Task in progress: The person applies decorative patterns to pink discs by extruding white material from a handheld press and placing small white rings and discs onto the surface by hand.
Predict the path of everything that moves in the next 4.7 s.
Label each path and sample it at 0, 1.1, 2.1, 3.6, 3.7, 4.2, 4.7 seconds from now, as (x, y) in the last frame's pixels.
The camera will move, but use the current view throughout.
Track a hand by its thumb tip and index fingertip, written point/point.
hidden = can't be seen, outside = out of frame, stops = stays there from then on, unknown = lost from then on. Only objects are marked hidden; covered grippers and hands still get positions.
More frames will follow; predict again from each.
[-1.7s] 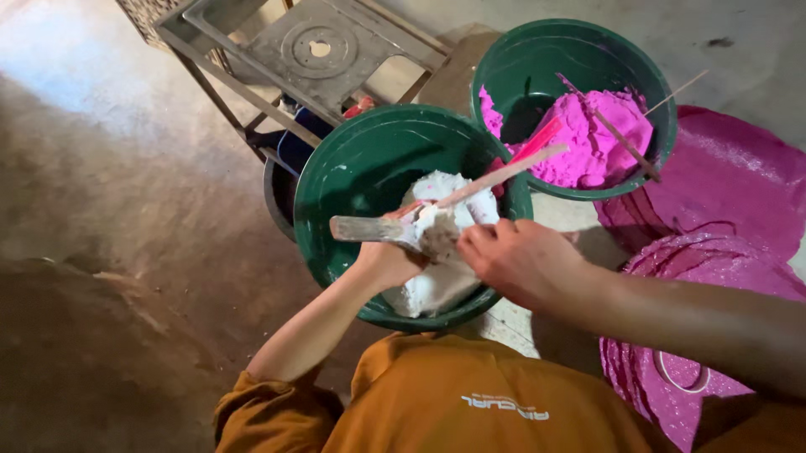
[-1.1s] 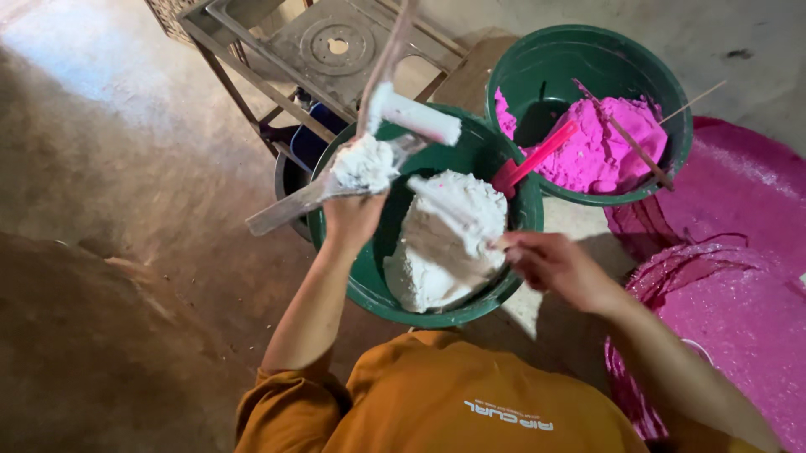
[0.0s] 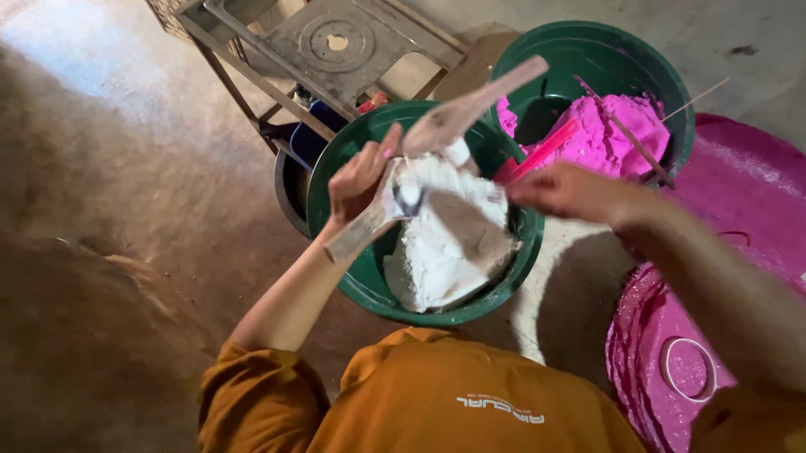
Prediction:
wooden press body with brass barrel: (403, 195) (398, 208) (395, 192) (531, 289) (550, 291) (744, 365) (802, 419)
wooden press plunger: (451, 122) (452, 152) (433, 128) (707, 237) outside outside outside
flat wooden dough stick: (466, 191) (455, 206) (445, 202) (430, 244) stops
left hand: (407, 171)/(397, 141) (425, 216)/(416, 174) (412, 197)/(400, 156) (536, 316)/(563, 282) (562, 311)/(584, 283) (758, 404)/(767, 363) (787, 298)/outside
right hand: (503, 192)/(498, 198) (557, 215)/(534, 198) (511, 230)/(498, 211) (745, 250)/(707, 172) outside outside outside

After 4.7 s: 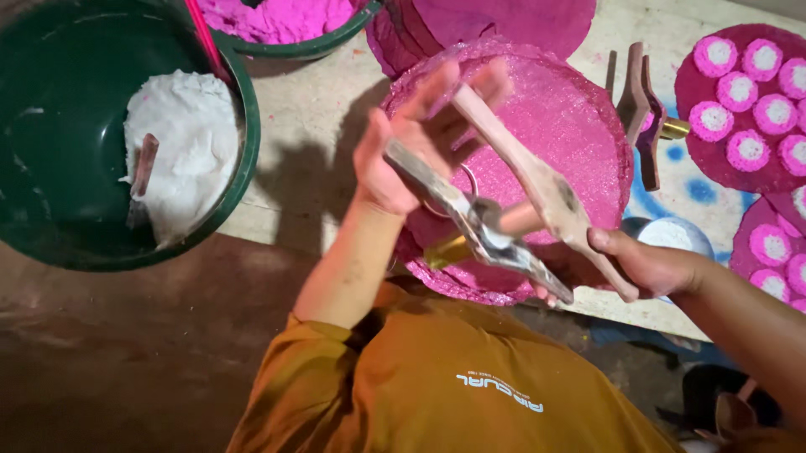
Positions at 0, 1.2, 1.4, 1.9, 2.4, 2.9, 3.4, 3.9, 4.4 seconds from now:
wooden press body with brass barrel: (479, 230) (477, 193) (465, 171) (473, 202) (610, 197) (655, 231) (593, 235) (560, 218) (557, 217)
wooden press plunger: (548, 195) (502, 161) (501, 151) (514, 179) (697, 222) (699, 223) (647, 177) (595, 171) (593, 170)
left hand: (373, 122)/(445, 56) (379, 103)/(394, 100) (368, 82)/(396, 80) (390, 106)/(416, 107) (451, 240)/(449, 159) (458, 241)/(453, 162) (550, 174)/(531, 101) (640, 145)/(626, 121) (636, 148)/(624, 121)
right hand: (602, 229)/(535, 257) (541, 175)/(551, 228) (539, 172)/(547, 219) (564, 199)/(546, 232) (702, 290)/(592, 242) (617, 269)/(573, 267) (558, 307)/(544, 300) (533, 298)/(513, 304) (534, 285)/(514, 308)

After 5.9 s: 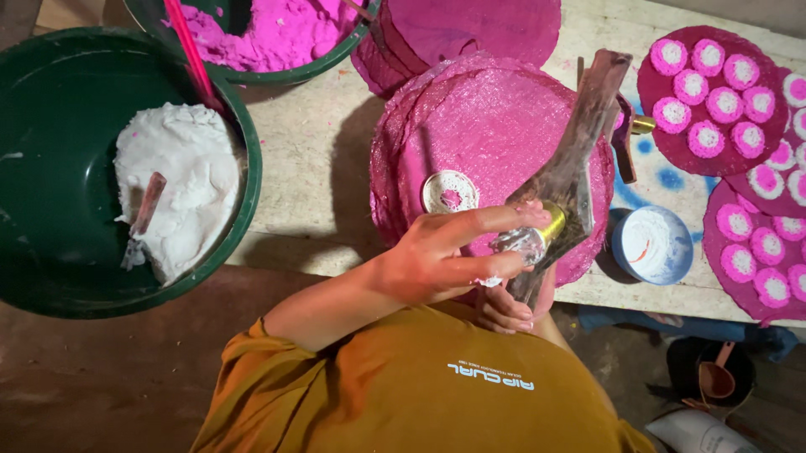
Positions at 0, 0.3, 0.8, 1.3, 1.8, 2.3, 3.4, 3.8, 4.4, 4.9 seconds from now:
wooden press body with brass barrel: (554, 211) (548, 210) (537, 207) (588, 196) (636, 216) (648, 214) (349, 228) (307, 237) (296, 227) (266, 251)
wooden press plunger: (592, 182) (588, 178) (571, 171) (637, 189) (689, 226) (706, 224) (376, 203) (337, 215) (314, 197) (257, 253)
white plastic ring mold: (451, 198) (451, 198) (451, 198) (451, 198) (458, 202) (477, 139) (461, 143) (529, 88) (496, 156) (496, 156)
lacy white dough disc: (451, 198) (451, 198) (451, 198) (451, 198) (451, 198) (451, 198) (451, 198) (451, 198) (482, 235) (521, 175)
left hand: (503, 268)/(519, 262) (499, 270)/(515, 263) (480, 262)/(488, 262) (340, 201)/(336, 185) (465, 240)/(464, 153) (458, 144)/(424, 80) (383, 229)/(369, 200) (352, 240)/(329, 204) (342, 225)/(303, 185) (291, 234)/(252, 195)
right hand: (550, 246)/(528, 313) (543, 244)/(523, 309) (548, 240)/(502, 274) (637, 253)/(539, 261) (674, 283)/(573, 257) (685, 287)/(583, 252) (475, 161)/(472, 153) (526, 122)/(531, 117) (485, 237)/(490, 220) (522, 192)/(531, 169)

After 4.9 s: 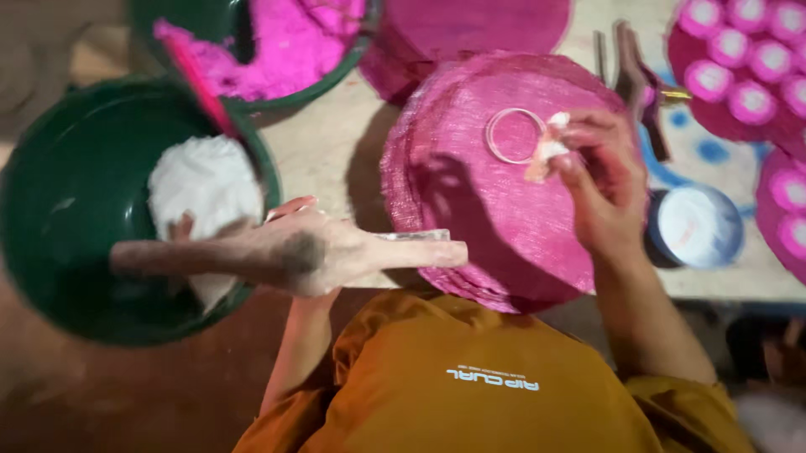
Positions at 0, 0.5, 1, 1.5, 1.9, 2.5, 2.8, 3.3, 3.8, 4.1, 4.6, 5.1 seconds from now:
wooden press body with brass barrel: (309, 252) (218, 308) (242, 259) (342, 218) (326, 239) (327, 223) (370, 184) (461, 204) (444, 194) (460, 199) (441, 198) (504, 151)
wooden press plunger: (300, 254) (172, 370) (202, 292) (296, 244) (288, 273) (330, 187) (415, 159) (512, 168) (474, 169) (491, 174) (461, 175) (546, 137)
white plastic ring mold: (516, 136) (516, 136) (588, 149) (680, 232) (710, 226) (471, 213) (456, 211) stops
lacy white dough disc: (549, 147) (220, 190) hidden hidden hidden hidden hidden hidden hidden hidden hidden hidden
left hand: (330, 233)/(291, 201) (209, 310)/(214, 290) (252, 249)/(280, 248) (329, 201)/(358, 227) (310, 224)/(339, 232) (365, 192)/(342, 164) (420, 195)/(404, 158) (318, 104)/(400, 63) (336, 109)/(365, 126) (361, 119)/(387, 137) (332, 116)/(361, 135) (427, 147)/(432, 121)
right hand: (553, 165)/(559, 140) (303, 210)/(266, 185) (587, 185)/(589, 179) (667, 241)/(671, 248) (704, 242)/(708, 242) (516, 213)/(504, 211) (540, 177)/(523, 157) (561, 187)/(548, 242) (510, 190)/(538, 237) (521, 194)/(553, 227) (494, 198)/(505, 208) (585, 159)/(581, 182)

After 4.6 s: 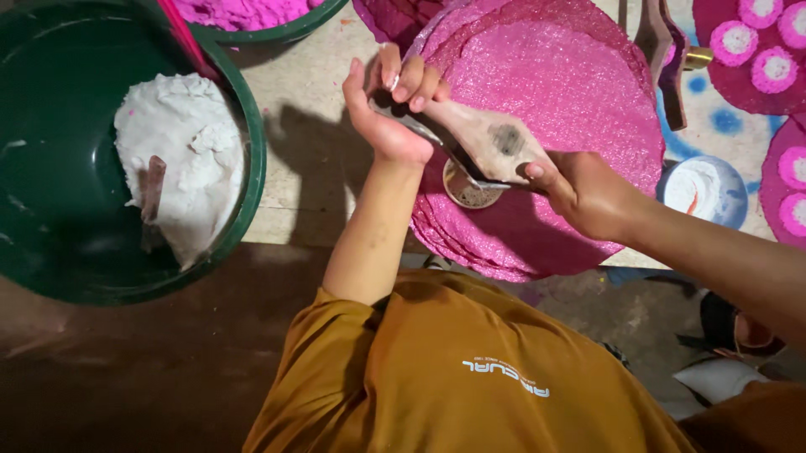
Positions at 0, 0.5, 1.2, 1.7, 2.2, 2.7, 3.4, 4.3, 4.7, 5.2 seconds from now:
wooden press body with brass barrel: (472, 164) (543, 114) (686, 127) (524, 309) (288, 329) outside outside (38, 199) (36, 193) (11, 171)
wooden press plunger: (497, 138) (593, 100) (745, 135) (608, 369) (452, 352) outside outside (16, 92) (29, 87) (8, 66)
flat wooden dough stick: (152, 198) (152, 198) (152, 198) (152, 198) (152, 198) (152, 198) (135, 167) (78, 163) (64, 183) (67, 148)
white plastic ring mold: (472, 181) (472, 181) (509, 113) (477, 98) stops
left hand: (355, 63)/(387, 88) (459, 105)/(462, 75) (518, 166)/(498, 59) (512, 312)/(557, 283) (283, 330)/(300, 297) outside outside (74, 210)/outside (68, 199)/(9, 143) (65, 169)/outside
right hand: (530, 166)/(535, 177) (639, 127)/(622, 151) (764, 197)/(672, 185) (657, 361)/(684, 272) (480, 332)/(477, 295) outside (129, 177)/(99, 181) (80, 177)/(65, 166) (100, 199)/(57, 172) (148, 182)/(112, 159)

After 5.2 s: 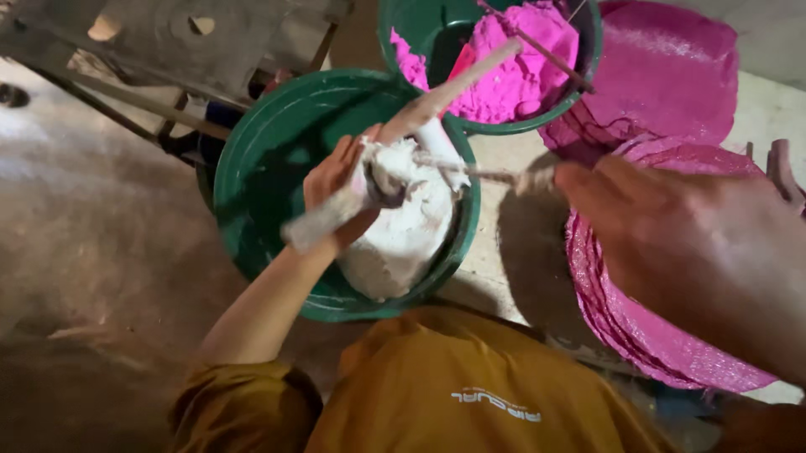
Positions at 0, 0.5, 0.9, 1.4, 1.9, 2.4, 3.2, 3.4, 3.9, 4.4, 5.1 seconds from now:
wooden press body with brass barrel: (378, 179) (425, 181) (397, 118) (400, 120) (443, 134) (632, 282) outside outside outside (752, 251) (678, 222)
wooden press plunger: (426, 111) (498, 124) (464, 35) (433, 33) (531, 65) outside outside outside outside outside (725, 222)
flat wooden dough stick: (481, 174) (453, 183) (452, 125) (446, 147) (396, 234) stops
white plastic ring mold: (669, 200) (669, 200) (669, 200) (669, 200) (669, 200) (669, 200) (669, 200) (669, 200) (623, 225) (651, 239) (653, 236)
round pink woven mat: (693, 271) (693, 271) (693, 271) (693, 271) (693, 271) (693, 271) (698, 253) (674, 253) (719, 228) stops
left hand: (412, 185)/(389, 120) (442, 181)/(433, 127) (419, 123)/(401, 69) (416, 116)/(402, 72) (450, 172)/(456, 174) (669, 304)/(663, 295) (663, 192)/(652, 142) (605, 185)/(585, 156) (607, 255)/(621, 240) (657, 240)/(657, 222) (630, 118)/(645, 128)
right hand: (612, 211)/(567, 190) (496, 210)/(491, 196) (496, 171)/(475, 155) (470, 190)/(467, 169) (539, 198)/(529, 140) outside outside/(797, 328) outside outside outside/(732, 304) (756, 250)/(737, 308)

